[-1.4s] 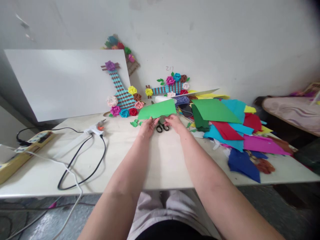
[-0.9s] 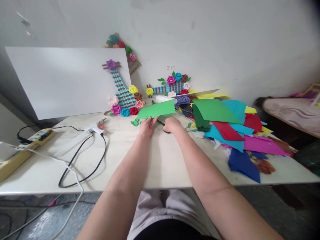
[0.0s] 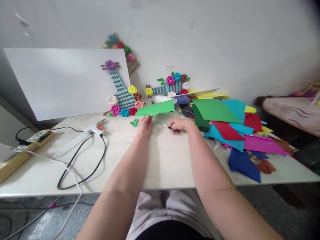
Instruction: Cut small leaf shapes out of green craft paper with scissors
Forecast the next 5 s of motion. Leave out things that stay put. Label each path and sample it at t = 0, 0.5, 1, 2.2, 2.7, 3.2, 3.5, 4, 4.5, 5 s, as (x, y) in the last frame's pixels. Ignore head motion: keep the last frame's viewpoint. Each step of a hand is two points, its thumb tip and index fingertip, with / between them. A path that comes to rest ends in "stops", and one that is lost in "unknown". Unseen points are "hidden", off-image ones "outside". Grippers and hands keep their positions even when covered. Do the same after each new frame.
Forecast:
black-handled scissors: (168, 127) (168, 125) (161, 121) stops
right hand: (169, 132)/(169, 131) (166, 130)/(169, 130) (157, 122)/(162, 126) (156, 122)/(161, 125) (156, 123)/(161, 125) stops

